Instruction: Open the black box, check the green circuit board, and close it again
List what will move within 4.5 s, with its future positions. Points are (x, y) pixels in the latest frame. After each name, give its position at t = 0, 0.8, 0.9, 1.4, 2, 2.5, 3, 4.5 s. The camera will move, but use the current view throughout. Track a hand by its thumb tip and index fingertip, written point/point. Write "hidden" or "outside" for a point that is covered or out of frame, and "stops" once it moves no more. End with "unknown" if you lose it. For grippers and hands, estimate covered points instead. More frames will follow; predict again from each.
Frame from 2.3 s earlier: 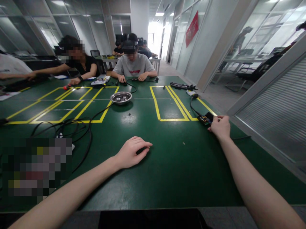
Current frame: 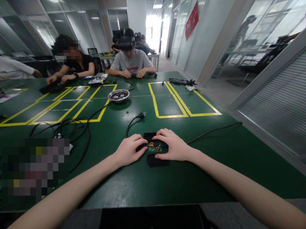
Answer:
green circuit board with black power cord: (155, 147) (154, 145) (153, 145) (153, 143) (153, 142) (152, 141) (151, 141) (151, 144)
black plastic box base: (158, 160) (155, 156) (154, 157) (152, 155) (154, 152) stops
left hand: (146, 147)/(147, 145) (146, 148)/(148, 141) (146, 148)/(148, 142) (144, 144)/(147, 142) (143, 143)/(146, 141) (145, 146)/(146, 141) (145, 145)/(146, 140) (139, 136)/(130, 146)
right hand: (155, 157)/(152, 141) (161, 156)/(162, 143) (160, 155)/(161, 144) (160, 150)/(159, 144) (162, 143)/(161, 143) (161, 141)/(158, 142) (159, 139)/(157, 141) (163, 136)/(170, 144)

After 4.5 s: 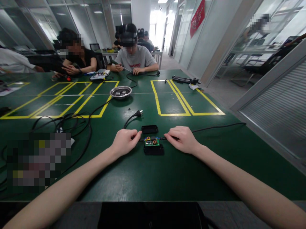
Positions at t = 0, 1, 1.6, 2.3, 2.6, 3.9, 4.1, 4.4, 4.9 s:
black plastic box lid: (150, 129) (150, 129) (150, 129) (150, 129) (150, 129) (151, 133) (153, 134) stops
left hand: (141, 133)/(131, 143) (141, 136)/(132, 146) (143, 138)/(136, 146) (145, 140)/(140, 146) (145, 138)/(139, 145) (147, 151)/(148, 137) (147, 150)/(147, 137) (147, 150)/(148, 130) (147, 150)/(149, 131)
right hand: (165, 134)/(171, 142) (163, 137)/(171, 145) (160, 140)/(162, 145) (159, 139)/(161, 144) (158, 139)/(162, 144) (160, 137)/(158, 136) (162, 138)/(157, 132) stops

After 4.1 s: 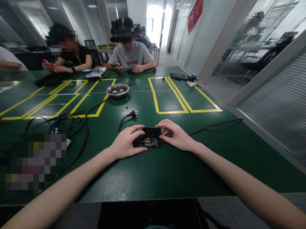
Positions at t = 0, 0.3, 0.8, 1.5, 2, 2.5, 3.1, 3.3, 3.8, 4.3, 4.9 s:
black plastic box lid: (152, 132) (151, 132) (152, 133) (151, 139) (152, 138) (151, 139) (153, 137) (151, 138) stops
left hand: (146, 149)/(146, 135) (146, 148)/(146, 129) (145, 148)/(147, 129) (147, 147)/(145, 138) (147, 142)/(147, 137) (149, 144)/(150, 134) (150, 143)/(151, 134) (150, 143)/(150, 134) (150, 143)/(149, 136) (150, 145)/(148, 139) (152, 145)/(148, 140)
right hand: (160, 136)/(155, 130) (160, 136)/(154, 130) (159, 136)/(155, 132) (159, 145)/(155, 142) (156, 143)/(150, 138) (152, 144)/(151, 139) (152, 144)/(153, 136) (153, 144)/(154, 137) (153, 142)/(152, 138) (152, 145)/(151, 139) (156, 143)/(149, 138)

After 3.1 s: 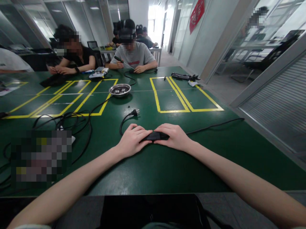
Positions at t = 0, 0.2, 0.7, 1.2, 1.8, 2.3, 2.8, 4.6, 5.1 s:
left hand: (151, 141)/(153, 132) (152, 142)/(151, 133) (151, 141)/(150, 134) (152, 143)/(149, 137) (153, 143)/(149, 138) (152, 144)/(148, 136) (151, 141)/(148, 138) (145, 137)/(148, 134) (146, 138)/(149, 135)
right hand: (153, 142)/(154, 135) (154, 142)/(155, 136) (154, 140)/(153, 136) (154, 144)/(153, 137) (157, 141)/(150, 136) (154, 143)/(151, 135) (152, 148)/(144, 136) unknown

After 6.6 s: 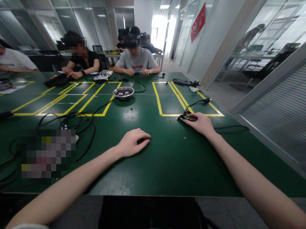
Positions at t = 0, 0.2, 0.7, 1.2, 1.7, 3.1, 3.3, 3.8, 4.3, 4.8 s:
green circuit board with black power cord: (188, 118) (163, 136) (159, 142) (156, 140) (155, 137) (157, 143) stops
black plastic box lid: (168, 126) (158, 129) (155, 134) (152, 129) (154, 128) stops
black plastic box base: (184, 120) (159, 145) (157, 155) (158, 154) (155, 146) stops
left hand: (149, 141)/(152, 140) (150, 144)/(153, 137) (150, 146)/(150, 141) (145, 139)/(149, 130) (146, 137)/(148, 134) (146, 140)/(146, 143) (147, 142)/(146, 143) (147, 142)/(150, 142) (147, 143)/(149, 144) (146, 142)/(149, 144)
right hand: (183, 120)/(187, 118) (161, 146)/(158, 135) (157, 152)/(153, 138) (156, 150)/(151, 130) (156, 145)/(153, 132) (166, 136)/(173, 143) (166, 138)/(172, 144) (164, 140)/(170, 146) (164, 139)/(168, 145) (163, 137)/(165, 142)

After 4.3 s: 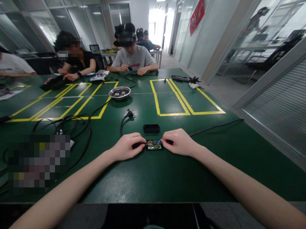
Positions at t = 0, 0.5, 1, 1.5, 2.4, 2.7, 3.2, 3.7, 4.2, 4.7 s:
green circuit board with black power cord: (154, 145) (153, 144) (153, 144) (154, 145) (154, 143) (154, 143) (153, 137) (154, 138) stops
black plastic box lid: (152, 128) (152, 128) (152, 128) (152, 128) (152, 128) (151, 128) (151, 128) (152, 130) (155, 132) (155, 134)
black plastic box base: (154, 147) (154, 147) (154, 147) (155, 147) (154, 145) (154, 145) (153, 139) (154, 140) stops
left hand: (144, 145)/(147, 146) (143, 145)/(146, 146) (144, 145)/(145, 146) (146, 144)/(147, 146) (143, 145)/(143, 148) (143, 145)/(142, 148) (143, 138)/(143, 140) (146, 144)/(146, 130) (145, 143)/(149, 128) (147, 145)/(152, 132)
right hand: (161, 140)/(166, 146) (160, 138)/(163, 143) (160, 139)/(158, 139) (160, 136)/(155, 136) (160, 135)/(155, 134) (160, 134)/(155, 131) (160, 129)/(156, 125) (159, 130)/(155, 127) (162, 134)/(159, 132) (160, 137)/(163, 136)

